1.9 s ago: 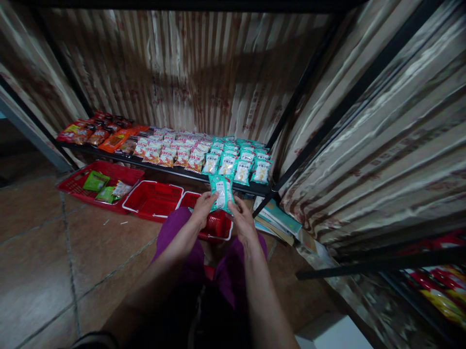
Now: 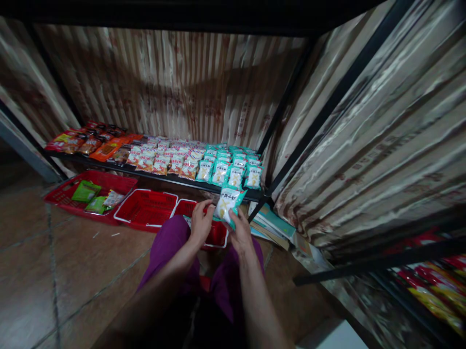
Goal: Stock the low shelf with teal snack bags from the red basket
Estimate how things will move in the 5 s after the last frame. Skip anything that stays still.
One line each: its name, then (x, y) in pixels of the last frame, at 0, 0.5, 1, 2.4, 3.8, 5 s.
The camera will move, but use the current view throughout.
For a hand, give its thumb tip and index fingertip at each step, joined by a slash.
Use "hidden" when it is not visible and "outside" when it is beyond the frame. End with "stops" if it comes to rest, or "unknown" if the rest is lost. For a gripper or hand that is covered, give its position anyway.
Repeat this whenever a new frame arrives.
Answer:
teal snack bag: (229, 206) (229, 206) (228, 205) (221, 212) (231, 206) (255, 186)
left hand: (213, 207)/(214, 202) (222, 214)/(217, 209) unknown
right hand: (229, 210)/(231, 205) (233, 210)/(232, 206) (232, 209)/(230, 205) (226, 219)/(228, 208) (235, 212)/(236, 206) (253, 197)/(258, 191)

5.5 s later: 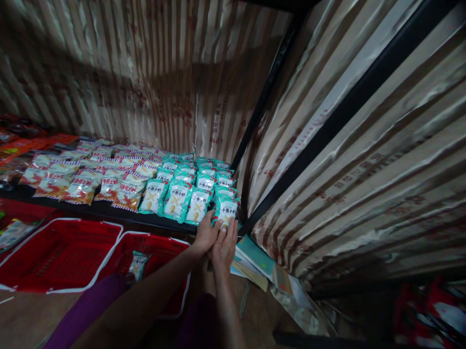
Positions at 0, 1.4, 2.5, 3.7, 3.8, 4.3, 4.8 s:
left hand: (221, 221)/(217, 211) (217, 221)/(213, 204) (215, 227)/(217, 212) (214, 232)/(217, 215) (214, 232)/(217, 216) (218, 228)/(221, 213) (216, 232)/(220, 216)
right hand: (226, 229)/(233, 218) (224, 201)/(234, 196) (223, 201)/(236, 196) (222, 215)/(238, 206) (222, 216)/(237, 206) (224, 215)/(236, 206) (223, 219)/(237, 209)

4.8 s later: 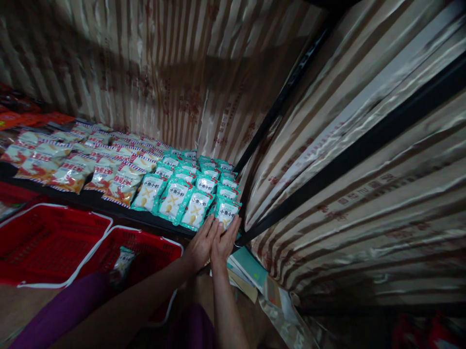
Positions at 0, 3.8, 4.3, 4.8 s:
teal snack bag: (122, 266) (122, 266) (133, 290) (107, 334)

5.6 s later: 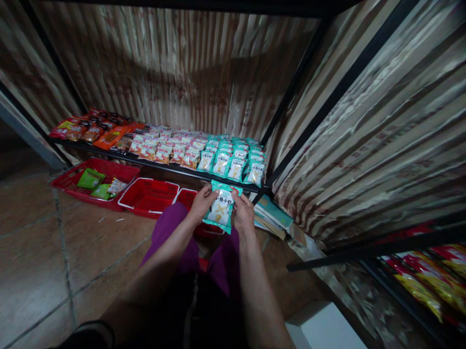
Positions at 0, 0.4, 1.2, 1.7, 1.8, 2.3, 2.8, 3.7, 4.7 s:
teal snack bag: (221, 207) (217, 209) (223, 207) (219, 201) (217, 199) (221, 197) (219, 195) (215, 194) (216, 191)
left hand: (220, 191)/(218, 191) (216, 189)/(212, 195) (220, 195)/(217, 197) (217, 196)/(214, 197) (215, 194)/(212, 196) (220, 197)/(216, 197) (219, 197)/(215, 196) (211, 194)/(209, 194) (212, 194)/(209, 193)
right hand: (232, 191)/(231, 191) (229, 192)/(227, 192) (229, 192)/(228, 192) (228, 194)/(228, 191) (226, 196)/(226, 191) (225, 196)/(225, 191) (224, 196)/(226, 191) (223, 199)/(224, 194) (221, 204)/(224, 196)

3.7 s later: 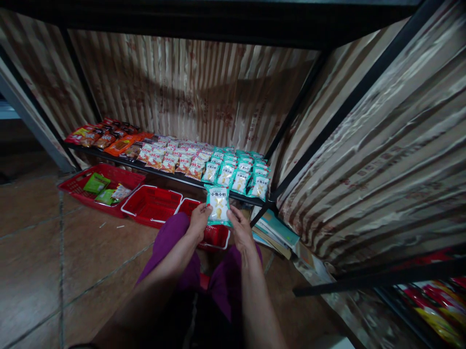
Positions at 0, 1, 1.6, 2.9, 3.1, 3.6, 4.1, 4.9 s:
teal snack bag: (218, 206) (220, 203) (218, 202) (225, 209) (221, 211) (217, 210) (225, 219) (221, 224)
left hand: (215, 206)/(213, 205) (217, 206)/(213, 204) (216, 208)/(211, 203) (214, 202)/(215, 202) (218, 203)/(219, 203) (217, 204)/(214, 201) (222, 217)/(221, 208) (217, 204)/(217, 208)
right hand: (228, 211)/(228, 206) (226, 217)/(228, 209) (227, 216)/(230, 203) (232, 213)/(227, 210) (228, 216)/(223, 214) (226, 216)/(221, 212) unknown

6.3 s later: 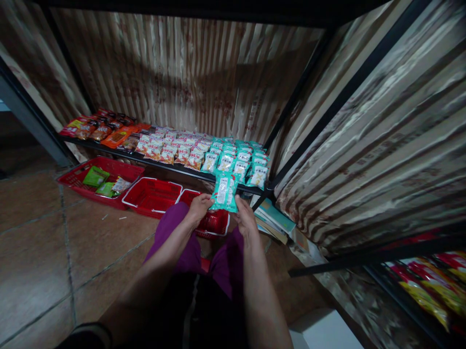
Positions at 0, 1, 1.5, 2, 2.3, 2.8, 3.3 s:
teal snack bag: (225, 191) (226, 186) (231, 190) (233, 186) (226, 183) (222, 187) (229, 198)
left hand: (218, 200)/(214, 200) (222, 194)/(218, 195) (227, 195)/(224, 198) (233, 187)/(231, 184) (233, 184)/(229, 183) (224, 188)/(225, 188) unknown
right hand: (236, 195)/(234, 197) (242, 193)/(243, 192) (237, 200)/(241, 196) unknown

